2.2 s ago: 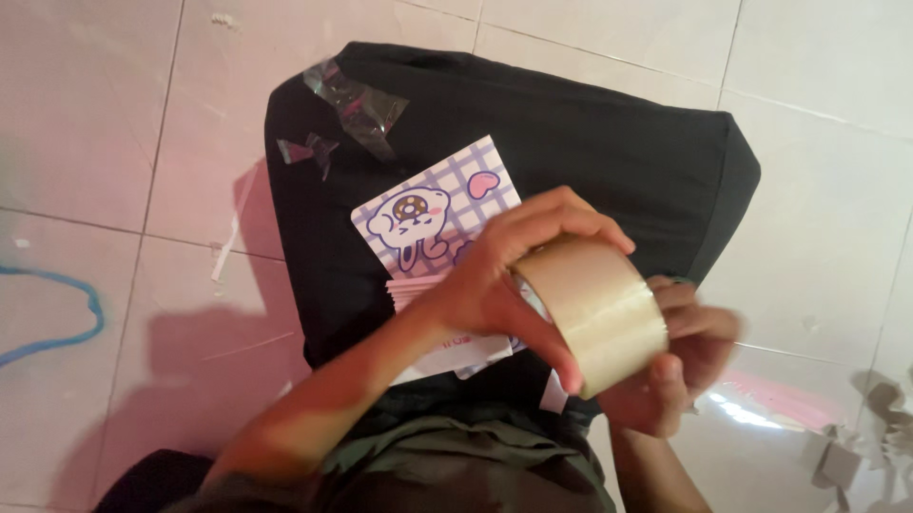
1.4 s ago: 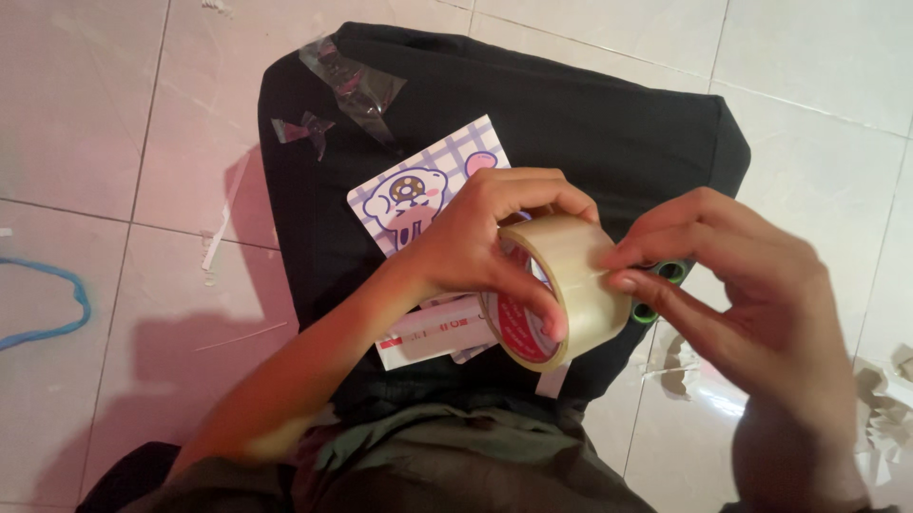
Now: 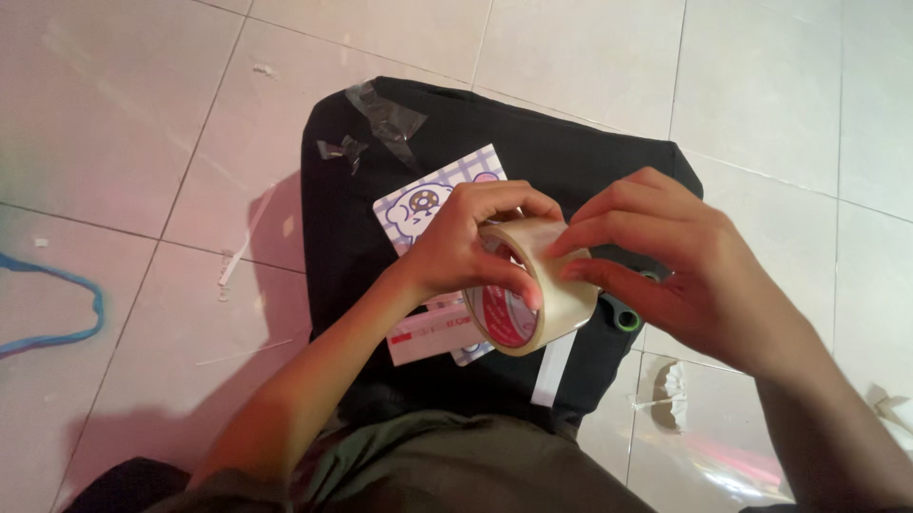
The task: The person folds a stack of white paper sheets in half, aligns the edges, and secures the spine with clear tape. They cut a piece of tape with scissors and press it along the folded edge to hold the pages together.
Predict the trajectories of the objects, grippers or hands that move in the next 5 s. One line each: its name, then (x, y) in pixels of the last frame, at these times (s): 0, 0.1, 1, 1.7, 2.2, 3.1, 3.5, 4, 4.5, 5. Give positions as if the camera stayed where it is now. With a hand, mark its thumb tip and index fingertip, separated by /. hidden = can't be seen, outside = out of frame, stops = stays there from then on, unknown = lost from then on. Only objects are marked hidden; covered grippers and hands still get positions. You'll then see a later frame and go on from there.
roll of clear packing tape: (531, 285) (534, 293) (508, 429) (466, 430) (449, 428) stops
left hand: (541, 307)/(555, 232) (544, 314)/(556, 235) (515, 421)/(533, 363) (483, 446)/(482, 373) (453, 446)/(464, 371) (441, 440)/(464, 365) (449, 442)/(464, 365) (459, 456)/(465, 362) (448, 443)/(460, 354) (453, 446)/(465, 363)
right hand: (576, 284)/(563, 253) (580, 285)/(569, 259) (543, 424)/(535, 413) (475, 457)/(486, 429) (440, 429)/(466, 421) (456, 418)/(471, 406) (450, 423)/(463, 402) (453, 422)/(481, 430) (462, 408)/(454, 397) (462, 414)/(456, 408)

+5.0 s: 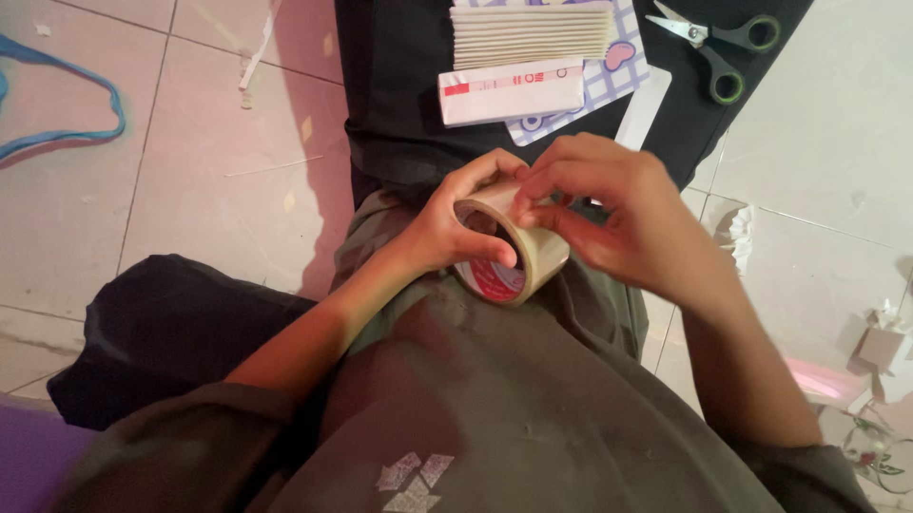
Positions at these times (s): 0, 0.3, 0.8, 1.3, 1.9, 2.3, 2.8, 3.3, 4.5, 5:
small scrap of clear tape: hidden hidden hidden hidden hidden hidden hidden hidden (507, 182) outside
left hand: (512, 266)/(530, 184) (512, 271)/(531, 191) (506, 269)/(532, 185) (499, 223)/(526, 171) (526, 203)/(518, 189) (517, 192)/(508, 191) (526, 230)/(512, 183) (495, 184)/(513, 181) (483, 154)/(475, 151) outside
right hand: (531, 222)/(528, 209) (545, 229)/(533, 215) (527, 220)/(529, 212) (547, 190)/(545, 179) (564, 182)/(545, 141) (551, 206)/(545, 137) (562, 208)/(556, 163) (556, 192)/(554, 146) (567, 193)/(564, 137) (571, 188)/(570, 133)

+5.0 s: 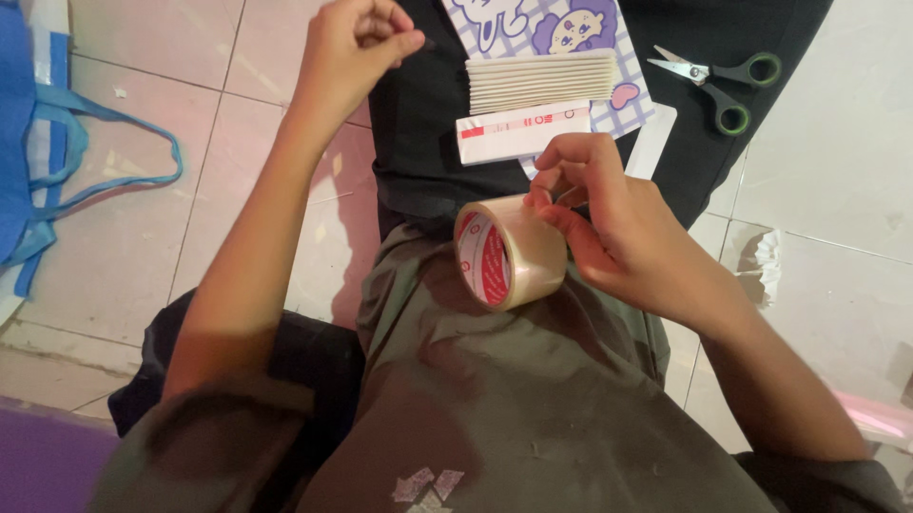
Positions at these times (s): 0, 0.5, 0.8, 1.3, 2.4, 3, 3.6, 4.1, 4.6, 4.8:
roll of clear packing tape: (511, 252) (511, 251) (521, 242) (522, 244) (504, 225) (503, 235) (512, 224) (509, 228) (694, 64) (671, 85)
strip of clear tape: hidden hidden hidden hidden hidden hidden (492, 164) (417, 17) (496, 123) (495, 138)
left hand: (417, 35)/(400, 29) (453, 50)/(428, 35) (540, 237)/(539, 107) (520, 233)/(525, 144) (510, 230)/(501, 218) (523, 190)/(511, 183) (498, 149)/(489, 149) outside/(401, 9) (484, 65)/(490, 88) (480, 61)/(483, 87)
right hand: (560, 210)/(553, 159) (558, 205)/(554, 153) (550, 198)/(570, 153) (552, 189)/(569, 151) (528, 230)/(498, 190) (505, 212)/(493, 185) (519, 208)/(493, 169) (509, 208)/(490, 176) (721, 19)/(711, 6) (637, 63)/(625, 38)

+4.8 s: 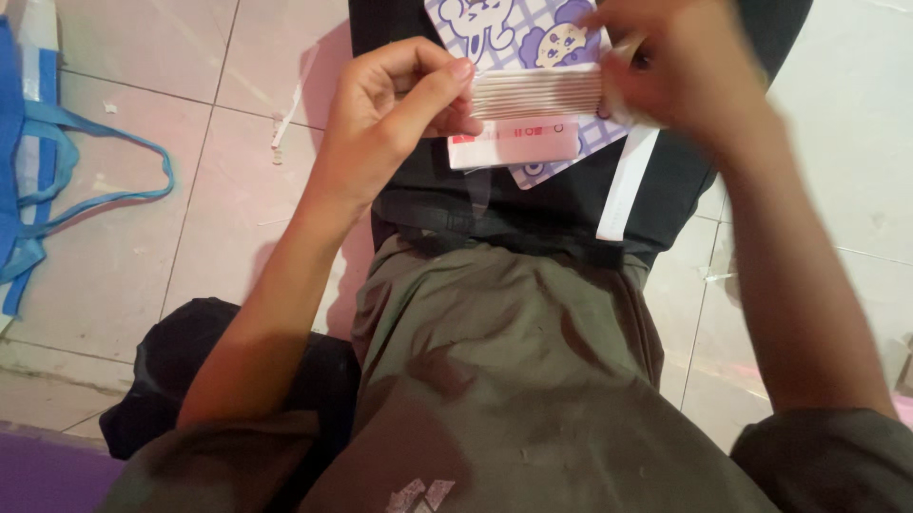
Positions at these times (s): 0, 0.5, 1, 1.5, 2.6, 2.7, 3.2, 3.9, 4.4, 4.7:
roll of clear packing tape: (645, 88) (612, 160) stops
accordion-folded white paper: (535, 93) (507, 106) (508, 48) (490, 113) (487, 147) stops
strip of clear tape: (478, 143) (446, 159) (420, 149) (422, 143) (426, 120) (425, 118) (424, 115) (385, 75) (394, 102) (397, 106)
left hand: (460, 68)/(465, 93) (433, 97)/(440, 114) (403, 95)/(409, 113) (405, 100)/(412, 121) (442, 153)/(410, 118) (440, 153)/(410, 116) (443, 153)/(410, 114) (416, 108)/(369, 75) (419, 125)/(373, 101) (421, 134)/(377, 108)
right hand: (616, 67)/(604, 43) (531, 129)/(530, 76) (527, 57)/(522, 44) (510, 119)/(501, 109) (504, 148)/(512, 137) (502, 146)/(507, 133) (508, 143)/(500, 136) (514, 166)/(502, 149) (517, 165)/(494, 148) (505, 163)/(496, 146)

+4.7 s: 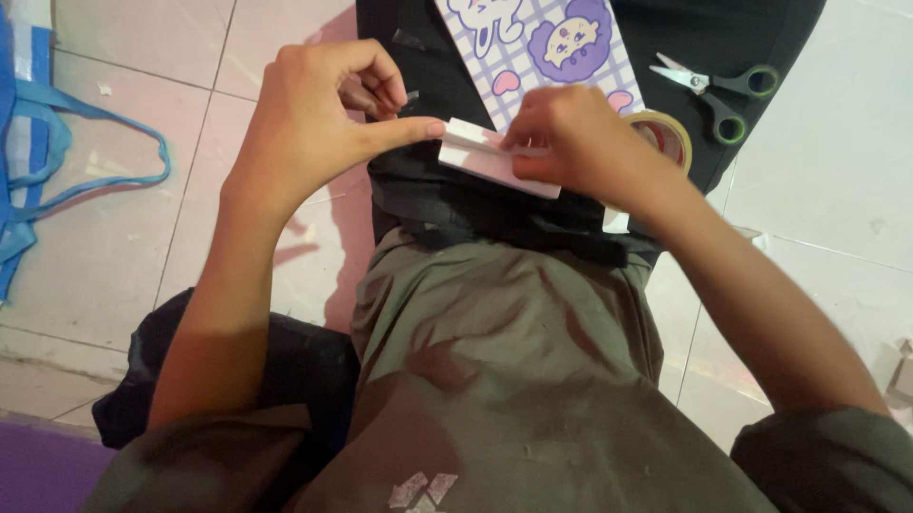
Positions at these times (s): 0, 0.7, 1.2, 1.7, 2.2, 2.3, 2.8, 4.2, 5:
accordion-folded white paper: (505, 144) (503, 148) (503, 151) (506, 152) (507, 154) (506, 154) (507, 157) (512, 165) (512, 157)
strip of clear tape: (409, 103) (452, 114) (496, 143) (506, 151) (500, 162) (499, 162) (500, 165) (528, 159) (519, 178)
left hand: (433, 130)/(390, 103) (459, 130)/(432, 120) (487, 135)/(481, 119) (491, 153)/(502, 125) (500, 152)/(506, 132) (496, 152)/(507, 130) (499, 154)/(509, 131) (522, 137)/(520, 119) (508, 115)/(514, 110)
right hand: (514, 163)/(505, 146) (520, 174)/(504, 155) (514, 183)/(509, 154) (511, 196)/(505, 151) (512, 191)/(507, 154) (513, 190)/(506, 154) (518, 184)/(512, 164) (512, 200)/(515, 181) (530, 203)/(522, 168)

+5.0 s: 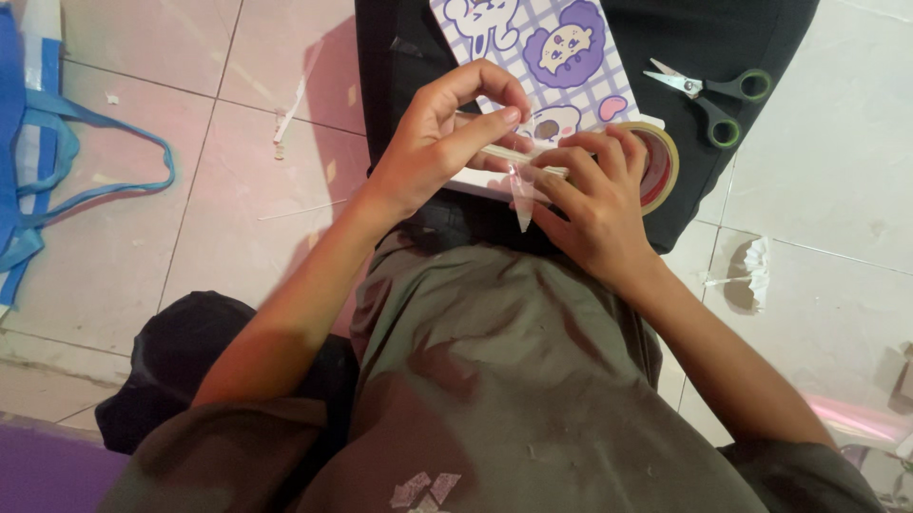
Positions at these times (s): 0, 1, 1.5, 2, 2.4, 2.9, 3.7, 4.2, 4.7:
black and green scissors: (708, 95) (722, 126) (841, 93) (650, 246) (645, 223) (642, 193) (674, 210) (839, 122) (816, 103)
strip of clear tape: (521, 178) (583, 69) outside outside (733, 27) (735, 17) (722, 28) (643, 122) (637, 136)
left hand: (509, 116)/(515, 111) outside outside outside outside/(705, 9) outside outside (610, 73)/(626, 100) (608, 86)/(637, 118)
right hand: (531, 203)/(523, 169) (730, 154)/(735, 104) (780, 140)/(801, 89) (633, 324)/(586, 224) (629, 329)/(580, 213) (611, 288)/(588, 210) (595, 230)/(614, 169) (672, 158)/(768, 104) (660, 147)/(754, 99)

